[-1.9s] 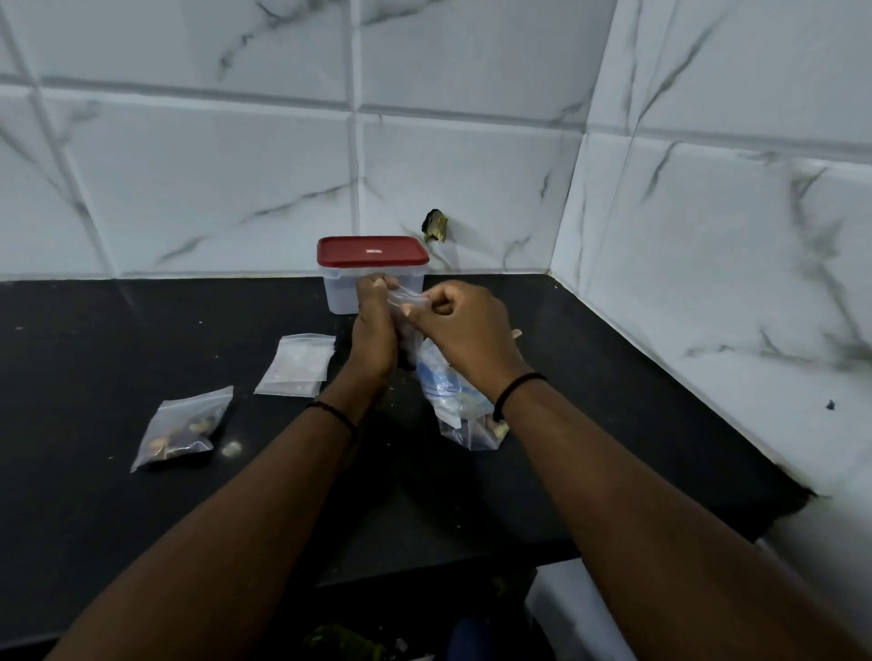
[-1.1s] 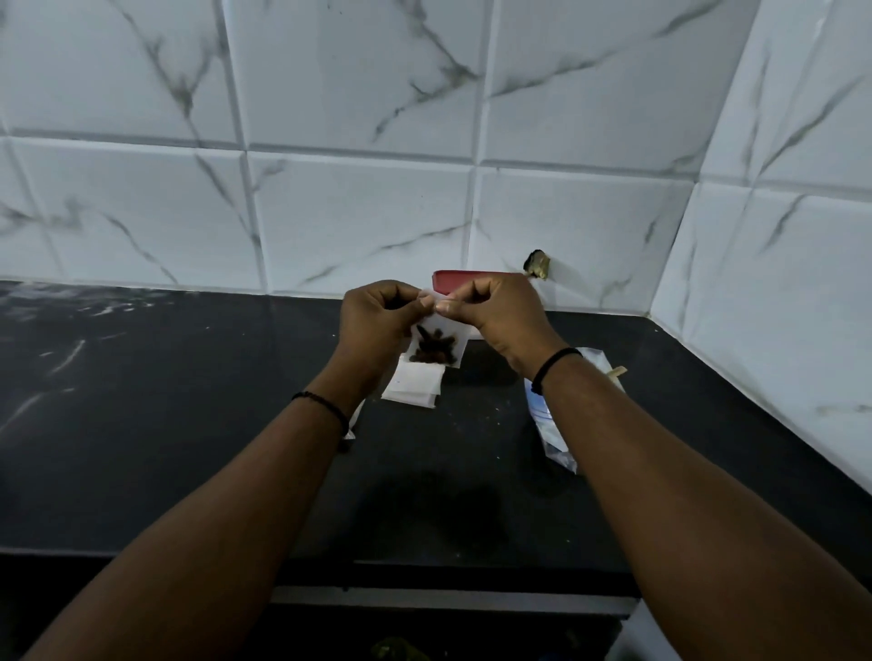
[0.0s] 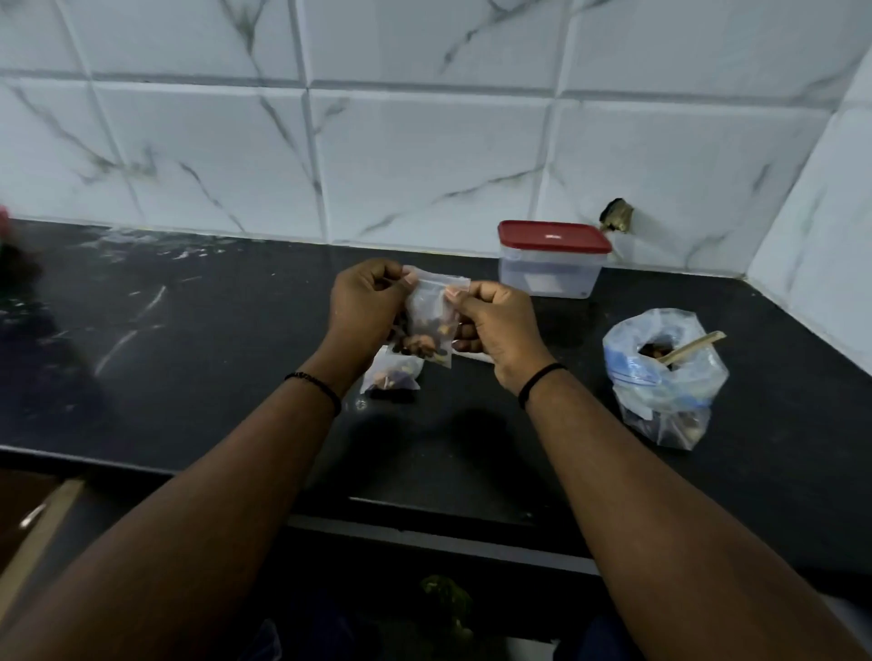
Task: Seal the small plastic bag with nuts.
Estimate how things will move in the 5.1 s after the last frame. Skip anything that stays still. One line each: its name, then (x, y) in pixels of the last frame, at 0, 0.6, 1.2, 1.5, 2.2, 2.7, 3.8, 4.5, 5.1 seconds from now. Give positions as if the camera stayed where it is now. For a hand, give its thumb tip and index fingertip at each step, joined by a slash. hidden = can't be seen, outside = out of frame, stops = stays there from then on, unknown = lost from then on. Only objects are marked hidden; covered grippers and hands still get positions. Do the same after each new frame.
small clear zip bag with nuts: (429, 319) (414, 364) (422, 365) stops
small clear zip bag: (477, 333) (477, 333) (472, 335) (489, 314) (575, 261) (575, 273) (584, 304) (561, 326) (554, 341)
left hand: (407, 279)/(412, 282) (390, 332)/(382, 346) (433, 303)/(424, 312) (443, 304)/(438, 305) (560, 238)/(568, 273) (562, 277)/(559, 291) (594, 328)/(590, 274) (572, 328)/(584, 319) (587, 280)/(614, 307)
right hand: (449, 295)/(447, 305) (428, 348)/(435, 355) (480, 324)/(512, 325) (492, 327)/(507, 328) (591, 284)/(601, 283) (587, 274)/(591, 271) (603, 307)/(581, 289) (589, 312)/(578, 309) (575, 310)/(565, 315)

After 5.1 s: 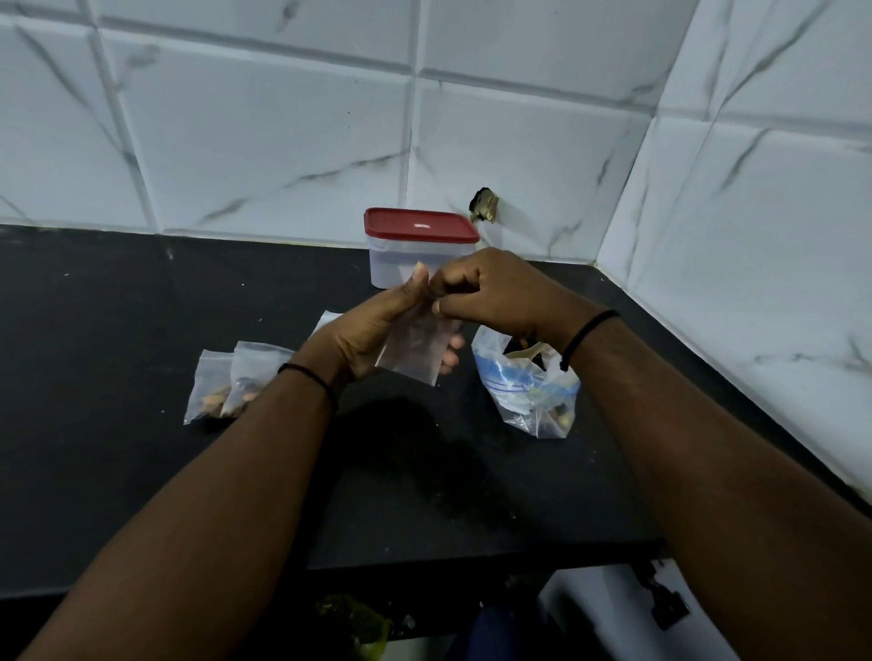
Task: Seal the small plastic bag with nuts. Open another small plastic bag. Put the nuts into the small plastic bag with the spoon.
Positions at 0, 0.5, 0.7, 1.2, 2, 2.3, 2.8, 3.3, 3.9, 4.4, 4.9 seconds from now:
small clear zip bag: (417, 341) (415, 338) (427, 336) (461, 315) (483, 309) (483, 307) (471, 307) (459, 301) (455, 302) stops
wooden spoon: (523, 353) (523, 353) (523, 353) (523, 353) (580, 330) (571, 327) (556, 322) (545, 330) (535, 330) (525, 332) (545, 316)
large blue-printed plastic bag of nuts: (526, 382) (526, 382) (526, 382) (526, 382) (528, 365) (527, 360) (527, 351) (514, 337) stops
left hand: (442, 273)/(477, 300) (435, 271)/(479, 315) (457, 293)/(470, 330) (495, 330)/(477, 331) (498, 330)/(474, 304) (497, 332)/(483, 303) (483, 319)/(470, 298) (468, 314)/(449, 290) (466, 313)/(447, 290) (483, 316)/(461, 291) (486, 310)/(458, 288)
right hand: (438, 305)/(428, 311) (425, 282)/(423, 314) (458, 253)/(445, 333) (523, 245)/(511, 285) (573, 326)/(579, 329) (563, 324)/(556, 328) (551, 320)/(548, 320) (543, 328)/(545, 325) (513, 346)/(525, 346) (514, 336)/(512, 344) (544, 320)/(547, 323)

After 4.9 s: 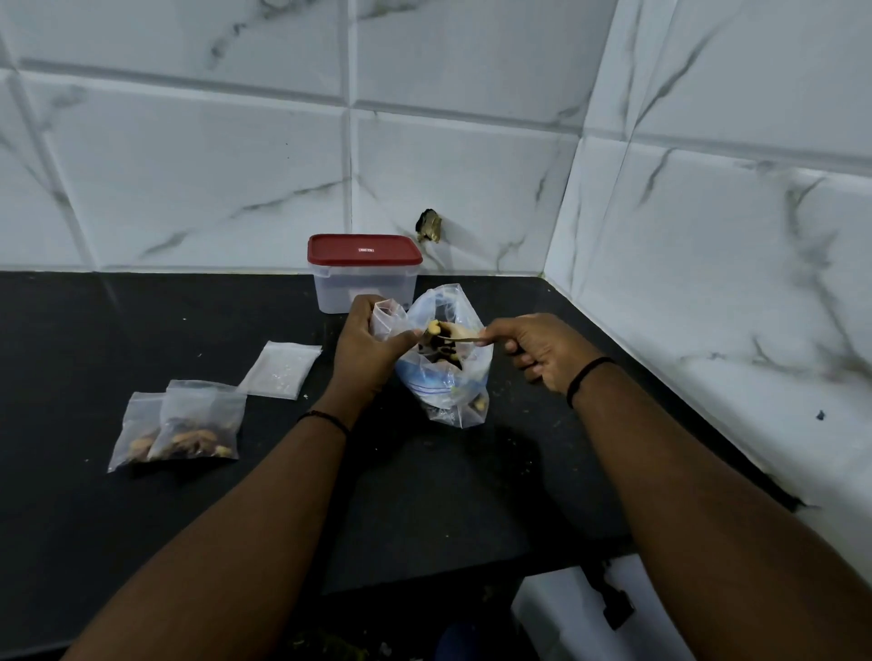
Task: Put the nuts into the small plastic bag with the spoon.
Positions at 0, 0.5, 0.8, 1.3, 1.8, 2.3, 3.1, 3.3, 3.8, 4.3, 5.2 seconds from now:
small clear zip bag: (390, 320) (403, 324) (399, 317) (400, 327) (400, 335) (392, 328) (397, 322) (399, 319) (394, 330) (383, 332) (398, 325)
wooden spoon: (463, 338) (442, 309) (417, 288) (473, 304) (456, 342) (451, 348) (446, 286) (427, 284) (466, 304) (452, 342) (471, 317)
left hand: (422, 332)/(395, 311) (431, 339)/(406, 308) (425, 334)/(406, 305) (424, 345)/(401, 315) (416, 352)/(398, 322) (411, 342)/(392, 316) (425, 331)/(399, 307) (429, 328)/(402, 305) (419, 340)/(391, 320) (398, 349)/(385, 332) (429, 335)/(403, 312)
right hand: (478, 338)/(483, 340) (451, 309)/(467, 311) (423, 288)/(419, 287) (493, 281)/(493, 295) (455, 324)/(464, 338) (462, 335)/(459, 346) (471, 269)/(466, 280) (433, 259)/(442, 275) (481, 275)/(480, 287) (461, 328)/(456, 336) (491, 303)/(488, 307)

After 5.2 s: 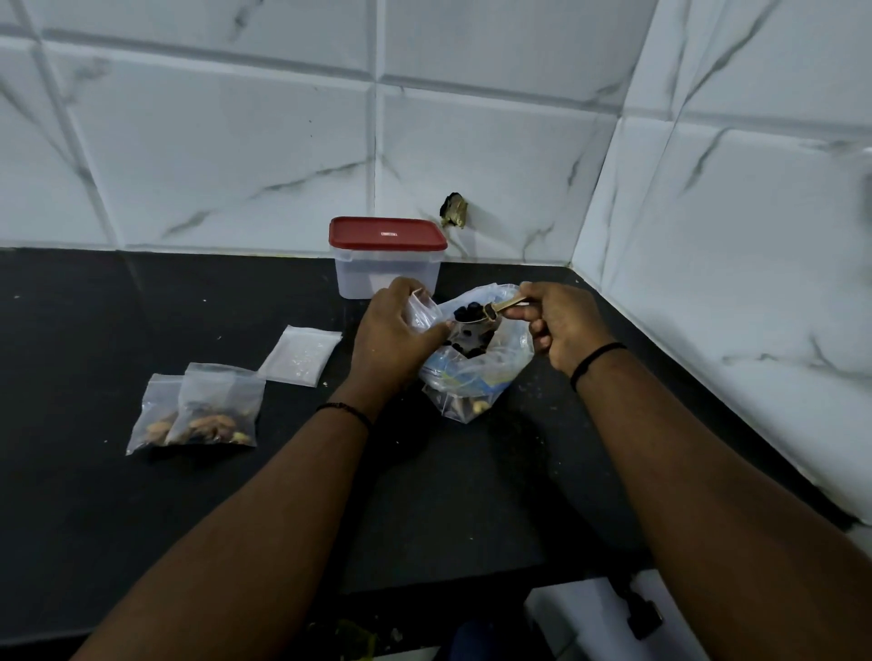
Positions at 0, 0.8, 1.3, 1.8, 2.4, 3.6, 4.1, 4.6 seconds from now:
wooden spoon: (500, 307) (445, 277) (440, 247) (454, 249) (434, 275) (469, 335) (475, 336) (487, 278)
left hand: (455, 324)/(428, 299) (449, 320)/(425, 293) (447, 313)/(422, 286) (442, 310)/(417, 286) (442, 315)/(424, 291) (428, 338)/(416, 309) (423, 339)/(416, 309) (439, 319)/(414, 292)
right hand: (521, 292)/(517, 297) (460, 261)/(462, 270) (449, 215)/(456, 233) (463, 216)/(467, 235) (425, 263)/(429, 270) (483, 323)/(479, 329) (488, 324)/(479, 333) (514, 261)/(511, 270)

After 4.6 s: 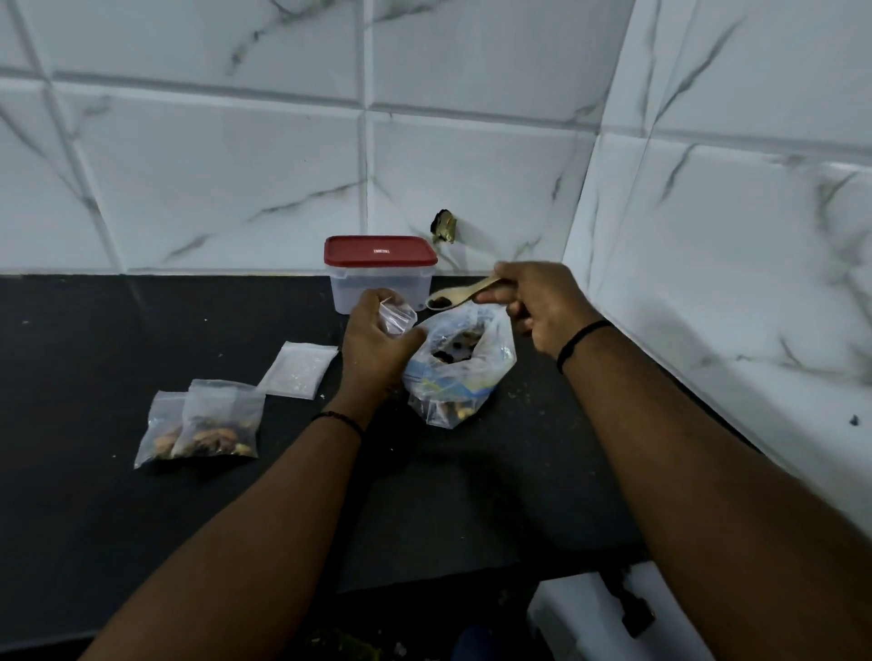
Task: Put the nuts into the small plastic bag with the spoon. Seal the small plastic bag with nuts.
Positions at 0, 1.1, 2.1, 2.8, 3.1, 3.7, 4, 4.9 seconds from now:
small clear zip bag: (396, 319) (395, 319) (321, 310) (329, 332) (329, 327) (310, 316) (283, 318) (196, 430)
wooden spoon: (471, 289) (481, 348) stops
left hand: (427, 329)/(403, 304) (396, 278)/(396, 305) (313, 289)/(315, 291) (324, 306)/(327, 304) (320, 305)/(322, 308) (286, 281)/(291, 295) (261, 278)/(265, 293) (198, 371)/(174, 383)
right hand: (497, 272)/(494, 281) (478, 313)/(486, 318) (345, 289)/(346, 291) (341, 308)/(346, 310) (356, 305)/(354, 305) (328, 324)/(334, 320) (315, 337)/(319, 339) (286, 364)/(295, 373)

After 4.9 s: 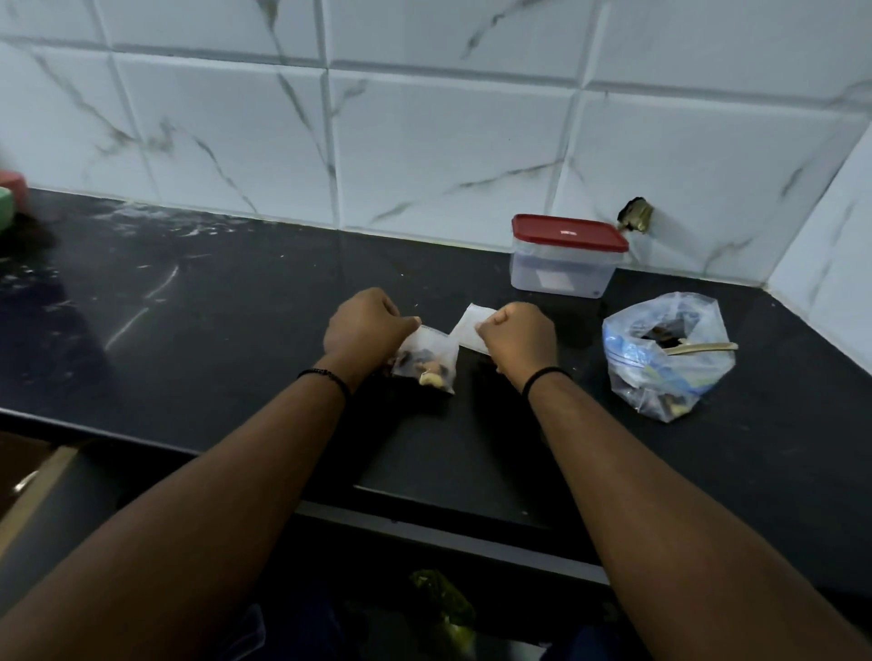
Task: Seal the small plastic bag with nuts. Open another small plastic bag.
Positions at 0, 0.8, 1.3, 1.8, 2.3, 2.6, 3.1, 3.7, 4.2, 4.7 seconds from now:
small clear zip bag: (473, 328) (480, 327) (545, 279) (579, 263) (583, 262) (572, 268) (594, 285) (576, 290) (575, 289) (566, 293)
left hand: (415, 315)/(397, 321) (452, 301)/(430, 298) (540, 254)/(530, 248) (578, 274)/(579, 289) (564, 278)/(572, 288) (565, 284)/(559, 297) (587, 289)/(575, 273) (592, 304)/(591, 271) (590, 321)/(586, 279) (602, 315)/(585, 292)
right hand: (481, 324)/(485, 334) (502, 308)/(503, 311) (566, 250)/(566, 249) (582, 289)/(583, 286) (581, 277)/(584, 284) (609, 279)/(619, 255) (615, 280)/(617, 272) (601, 281)/(606, 273) (587, 299)/(583, 298) (600, 301)/(576, 301)

